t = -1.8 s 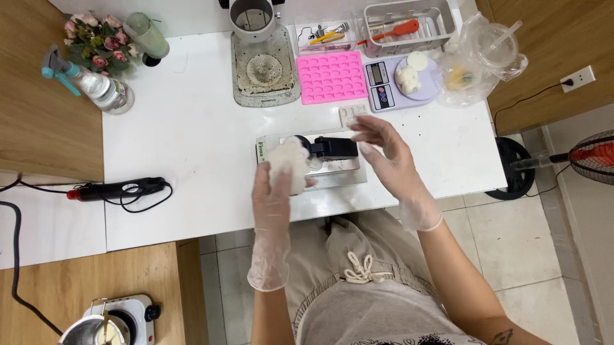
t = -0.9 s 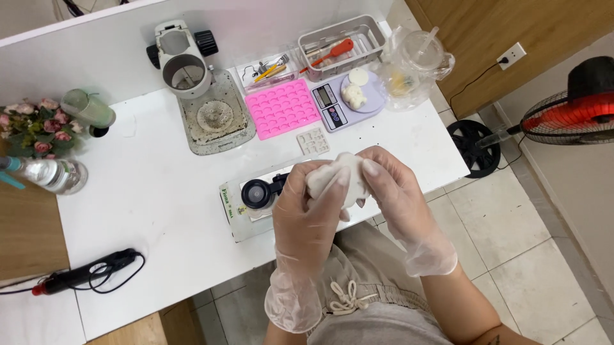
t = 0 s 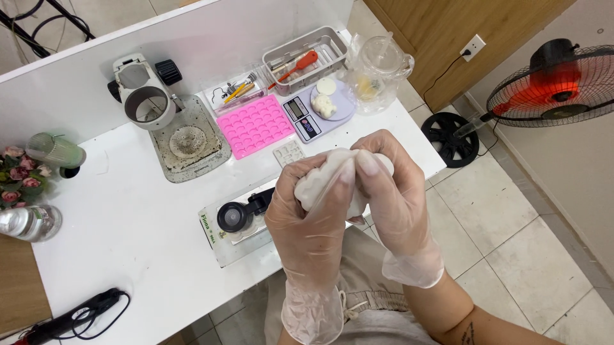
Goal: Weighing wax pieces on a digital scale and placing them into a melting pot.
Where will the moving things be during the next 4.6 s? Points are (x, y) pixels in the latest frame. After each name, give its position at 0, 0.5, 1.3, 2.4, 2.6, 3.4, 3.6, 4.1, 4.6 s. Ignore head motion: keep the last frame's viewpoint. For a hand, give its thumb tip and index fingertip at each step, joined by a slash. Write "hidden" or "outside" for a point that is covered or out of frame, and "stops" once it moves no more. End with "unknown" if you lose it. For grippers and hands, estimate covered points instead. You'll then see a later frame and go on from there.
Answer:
white bunny-shaped silicone mold: (342, 180) (337, 180) (340, 178) (278, 159) (280, 159) (286, 165) (286, 164) (286, 161) (282, 152)
left hand: (350, 177)/(335, 161) (354, 175)/(337, 163) (357, 171)/(342, 160) (308, 155)/(282, 157) (307, 155)/(286, 157) (317, 163)/(306, 172) (319, 162)/(308, 170) (315, 161)/(306, 172) (298, 166)/(293, 155)
right hand: (364, 159)/(352, 164) (377, 156)/(355, 163) (384, 150)/(358, 153) (310, 146)/(301, 151) (313, 146)/(303, 154) (331, 145)/(317, 163) (330, 144)/(315, 160) (331, 144)/(314, 157) (332, 138)/(311, 148)

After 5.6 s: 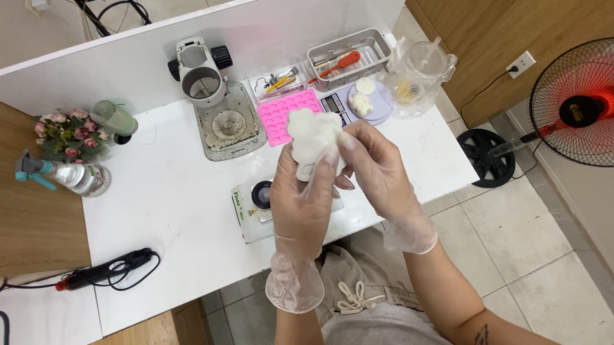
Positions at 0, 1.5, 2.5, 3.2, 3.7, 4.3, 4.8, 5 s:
white bunny-shaped silicone mold: (316, 141) (327, 131) (328, 161) (331, 163) (331, 162) (328, 159) stops
left hand: (335, 151)/(326, 143) (332, 156)/(323, 146) (340, 168)/(323, 143) (343, 169)/(326, 142) (343, 167)/(328, 142) (336, 162)/(320, 144) (342, 149)/(322, 145) (344, 149)/(323, 145)
right hand: (345, 137)/(333, 150) (356, 135)/(344, 149) (358, 141)/(344, 148) (358, 141)/(350, 153) (361, 140)/(352, 151) (353, 145)/(341, 154) (358, 140)/(341, 153) (360, 140)/(342, 152)

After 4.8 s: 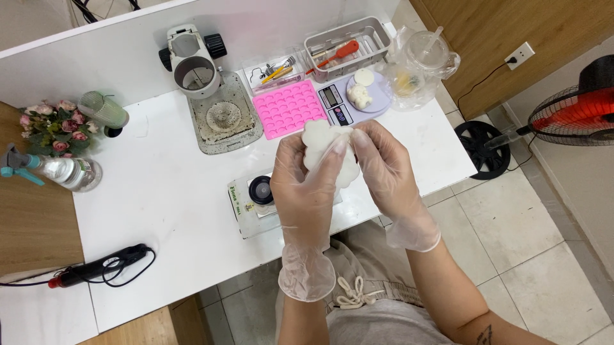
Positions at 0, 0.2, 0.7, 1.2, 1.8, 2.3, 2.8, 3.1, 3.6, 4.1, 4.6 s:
white bunny-shaped silicone mold: (329, 152) (329, 151) (327, 148) (322, 156) (328, 151) (323, 132) (326, 132) (327, 132) (324, 134) (323, 143) (327, 149)
left hand: (344, 142)/(323, 138) (346, 142)/(324, 138) (344, 141)/(322, 129) (338, 161)/(309, 117) (344, 163)/(313, 107) (353, 149)/(324, 134) (354, 143)/(335, 136) (351, 142)/(335, 134) (354, 143)/(330, 132) (356, 148)/(361, 156) (359, 157)/(362, 176)
right hand: (360, 133)/(342, 146) (362, 133)/(344, 145) (362, 130)/(347, 138) (348, 139)/(335, 147) (356, 137)/(344, 144) (359, 131)/(350, 144) (355, 144)/(352, 148) (360, 142)/(355, 148) (360, 136)/(343, 142) (367, 137)/(346, 149) (371, 137)/(349, 147)

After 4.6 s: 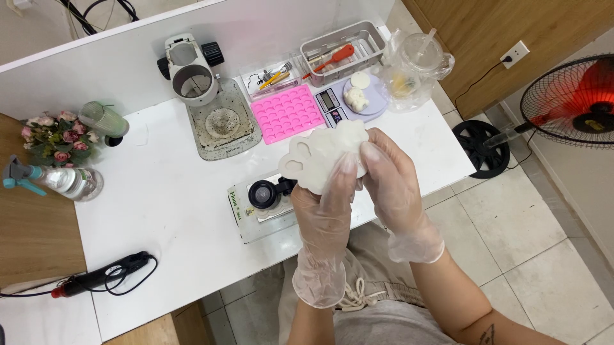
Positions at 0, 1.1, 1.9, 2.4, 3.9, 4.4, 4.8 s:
white bunny-shaped silicone mold: (324, 155) (351, 194) (352, 195) (313, 151) (324, 151) stops
left hand: (357, 163)/(360, 182) (357, 179)/(352, 182) (354, 179)/(354, 185) (342, 170)/(332, 158) (343, 157)/(337, 161) (344, 145)/(334, 152) (343, 161)/(325, 132)
right hand: (368, 143)/(346, 153) (357, 150)/(358, 178) (361, 153)/(351, 168) (355, 135)/(341, 148) (360, 140)/(349, 163) (363, 145)/(341, 159) (361, 140)/(341, 160)

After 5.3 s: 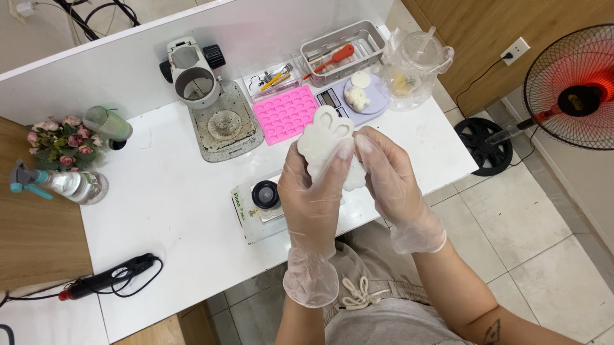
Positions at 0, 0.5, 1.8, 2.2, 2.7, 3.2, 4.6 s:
white bunny-shaped silicone mold: (330, 147) (328, 147) (343, 141) (343, 145) (342, 149) (344, 151) (346, 143)
left hand: (352, 147)/(333, 142) (348, 148)/(332, 139) (380, 163)/(348, 153) (358, 175)/(346, 144) (361, 167)/(346, 155) (365, 168)/(349, 156) (357, 152)/(352, 169)
right hand: (367, 140)/(350, 160) (364, 145)/(347, 160) (379, 140)/(358, 156) (386, 129)/(367, 140) (367, 147)/(359, 157) (371, 146)/(359, 159) (361, 138)/(360, 151)

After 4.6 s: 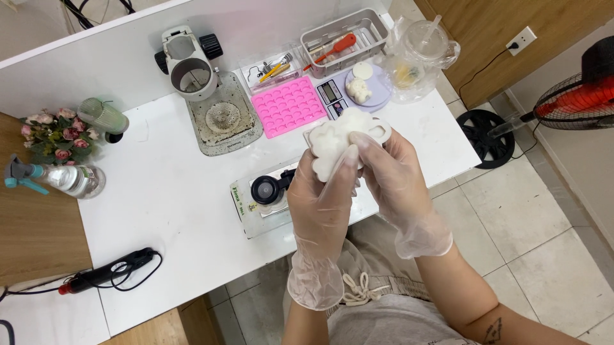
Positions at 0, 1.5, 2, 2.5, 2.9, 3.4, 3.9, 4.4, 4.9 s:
white bunny-shaped silicone mold: (343, 141) (339, 141) (330, 149) (330, 144) (333, 143) (334, 143) (337, 140) stops
left hand: (354, 150)/(350, 167) (341, 147)/(336, 165) (317, 145)/(319, 156) (322, 151)/(321, 165) (330, 149)/(324, 160) (332, 147)/(326, 160) (336, 143)/(327, 161) stops
right hand: (359, 136)/(358, 149) (348, 148)/(368, 164) (346, 145)/(342, 155) (333, 146)/(335, 153) (334, 148)/(335, 157) (337, 146)/(338, 154) (347, 145)/(345, 152) (341, 150)/(343, 156) (345, 150)/(344, 159)

